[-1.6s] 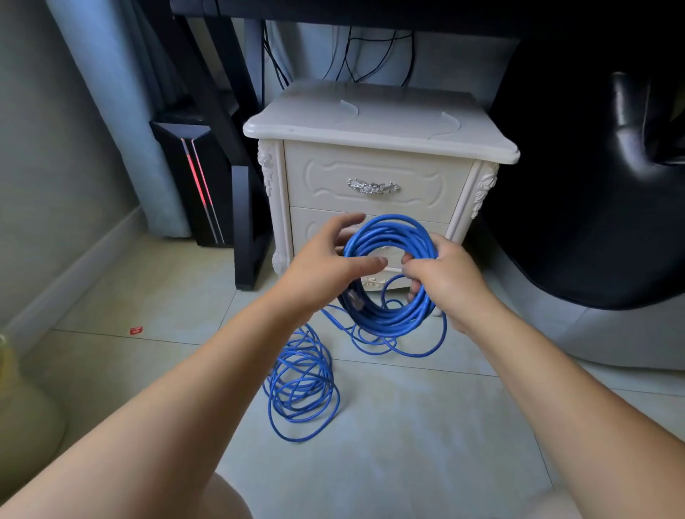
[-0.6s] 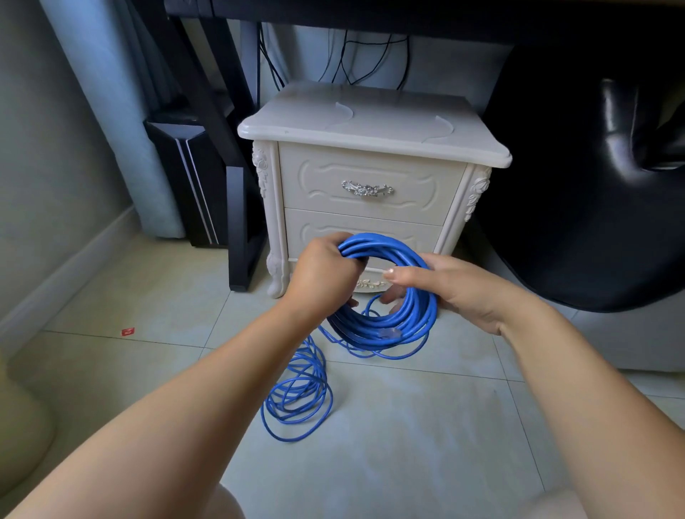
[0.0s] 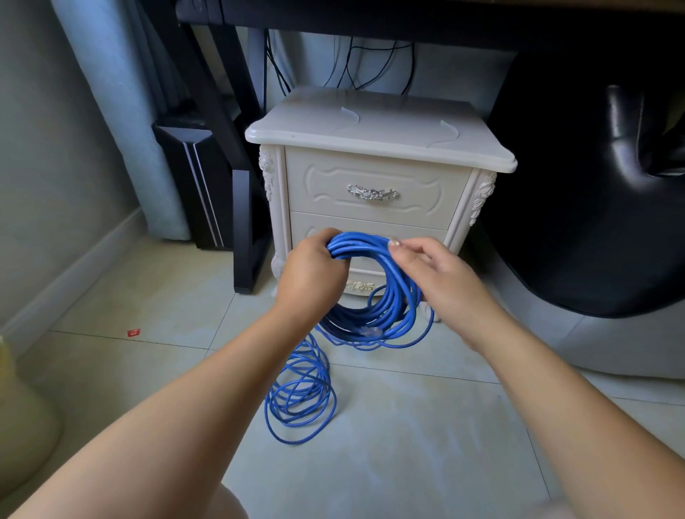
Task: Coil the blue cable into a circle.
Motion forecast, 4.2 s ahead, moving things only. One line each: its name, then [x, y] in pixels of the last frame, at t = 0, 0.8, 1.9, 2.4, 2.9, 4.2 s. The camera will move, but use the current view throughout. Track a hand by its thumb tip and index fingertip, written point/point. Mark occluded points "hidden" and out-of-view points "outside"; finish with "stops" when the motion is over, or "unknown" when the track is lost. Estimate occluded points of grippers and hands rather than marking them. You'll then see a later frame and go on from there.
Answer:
blue ethernet cable: [369, 289] [363, 275] [375, 261] [383, 302] [380, 290] [392, 324]
left hand: [342, 251]/[356, 244] [341, 238]/[357, 231] [348, 240]/[353, 237] [373, 285]/[392, 218] [362, 253]/[365, 248] [385, 298]/[415, 232]
right hand: [388, 239]/[389, 252] [388, 274]/[368, 277] [382, 259]/[378, 267] [399, 287]/[389, 284] [410, 229]/[375, 252] [384, 294]/[383, 275]

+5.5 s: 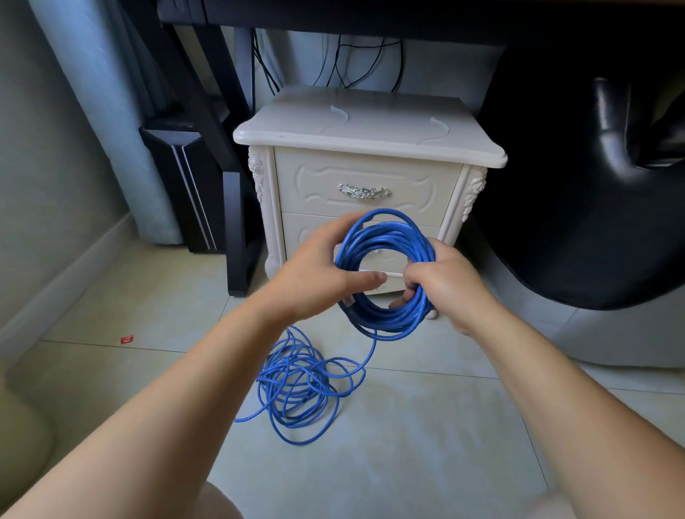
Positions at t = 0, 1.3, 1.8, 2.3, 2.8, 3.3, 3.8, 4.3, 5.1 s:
blue ethernet cable: [385, 275] [368, 258] [387, 292] [381, 300] [354, 266] [364, 271] [385, 318] [372, 281] [387, 291]
left hand: [387, 271]/[379, 213] [346, 245]/[343, 257] [380, 272]/[362, 211] [371, 263]/[366, 267] [325, 256]/[327, 261] [340, 250]/[340, 264] [377, 296]/[401, 225] [354, 254]/[356, 247] [380, 268]/[367, 215]
right hand: [414, 283]/[402, 263] [369, 271]/[378, 271] [406, 289]/[395, 271] [371, 264]/[384, 270] [367, 309]/[375, 241] [368, 285]/[379, 255] [391, 294]/[380, 279] [376, 280]/[385, 264] [404, 282]/[413, 276]

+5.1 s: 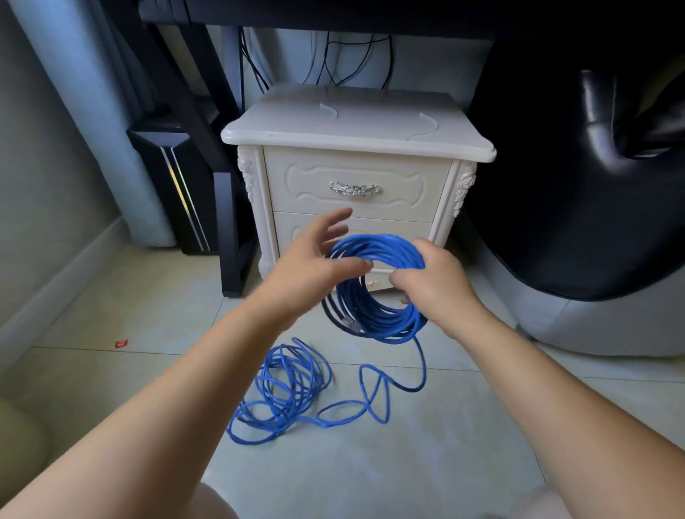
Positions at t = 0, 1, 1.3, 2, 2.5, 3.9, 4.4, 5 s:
blue ethernet cable: [377, 288] [351, 261] [343, 262] [375, 280] [374, 311] [379, 287] [369, 306] [351, 265]
left hand: [368, 265]/[355, 212] [332, 228]/[327, 232] [320, 226]/[317, 228] [366, 268]/[350, 249] [365, 275]/[381, 259] [372, 279]/[355, 218] [360, 275]/[370, 261] [332, 241]/[328, 241]
right hand: [394, 278]/[402, 272] [392, 231]/[385, 276] [393, 223]/[366, 249] [400, 273]/[392, 249] [370, 275]/[372, 240] [390, 275]/[403, 262] [364, 285]/[374, 253] [354, 281]/[370, 263]

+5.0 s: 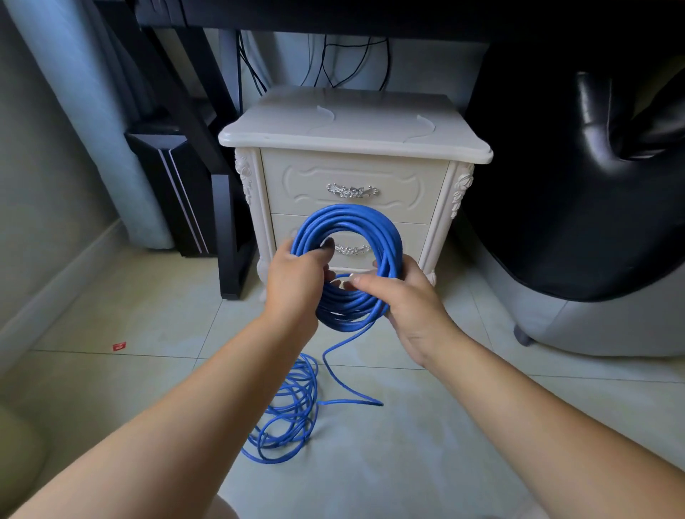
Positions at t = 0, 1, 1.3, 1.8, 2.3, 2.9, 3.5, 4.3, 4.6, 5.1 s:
blue ethernet cable: [348, 268] [378, 304] [372, 281] [360, 266] [375, 294] [380, 304] [353, 270] [381, 268] [367, 320] [363, 297]
left hand: [328, 243]/[325, 243] [363, 272]/[363, 270] [349, 247]/[345, 250] [338, 257]/[333, 263] [366, 282]/[360, 211] [371, 269]/[371, 266] [337, 261]/[334, 269] [376, 273]/[361, 250] [366, 296]/[384, 247] [363, 266]/[357, 263]
right hand: [350, 283]/[367, 265] [367, 280]/[374, 244] [388, 246]/[372, 259] [355, 278]/[376, 261] [390, 282]/[378, 254] [372, 279]/[376, 225] [356, 306]/[395, 222] [398, 270]/[397, 250] [377, 302]/[361, 271] [396, 223]/[370, 280]

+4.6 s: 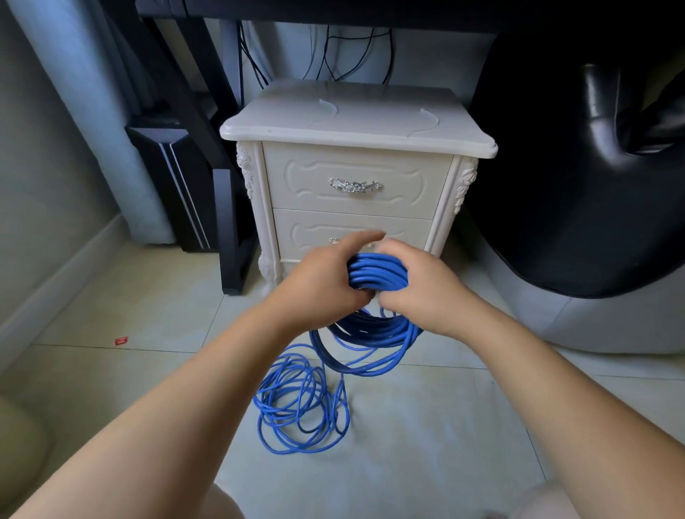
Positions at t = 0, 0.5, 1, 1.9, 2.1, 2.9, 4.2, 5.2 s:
blue ethernet cable: [370, 315] [366, 292] [342, 291] [340, 264] [368, 264] [362, 299] [380, 305] [350, 265]
left hand: [369, 291]/[387, 241] [366, 261]/[360, 257] [337, 256]/[332, 246] [325, 240]/[322, 245] [360, 252]/[347, 255] [344, 262]/[352, 247] [375, 291]/[386, 214] [332, 251]/[326, 248]
right hand: [380, 297]/[365, 265] [400, 217]/[374, 275] [355, 256]/[368, 240] [344, 283]/[362, 267] [375, 283]/[390, 268] [354, 281]/[367, 264] [388, 279]/[376, 252] [351, 284]/[375, 244]

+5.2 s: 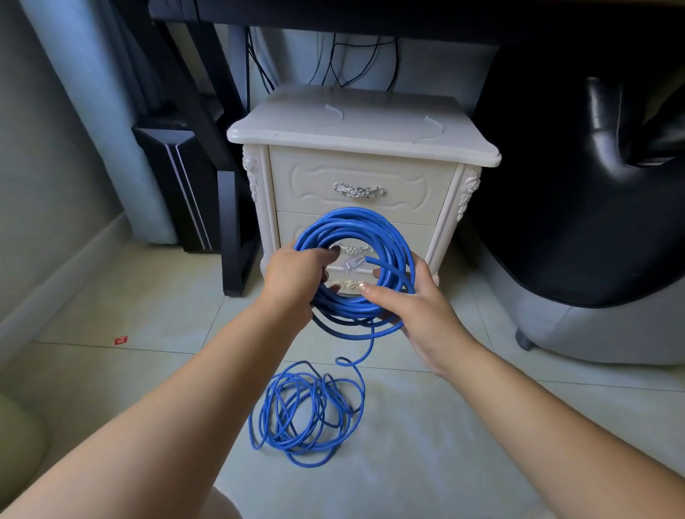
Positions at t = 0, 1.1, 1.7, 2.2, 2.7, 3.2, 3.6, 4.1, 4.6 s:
blue ethernet cable: [355, 270] [377, 302] [365, 276] [360, 262] [384, 277] [378, 308] [373, 285] [347, 249] [365, 251]
left hand: [337, 255]/[331, 252] [380, 297]/[380, 221] [350, 256]/[343, 247] [343, 255]/[344, 261] [375, 271]/[351, 214] [365, 280]/[387, 237] [355, 255]/[359, 232] [320, 238]/[321, 223] [345, 253]/[340, 240]
right hand: [357, 289]/[380, 249] [400, 284]/[389, 261] [371, 273]/[385, 232] [361, 273]/[378, 250] [404, 275]/[405, 260] [377, 291]/[375, 247] [420, 225]/[380, 248] [405, 234]/[371, 251] [371, 265]/[388, 253]

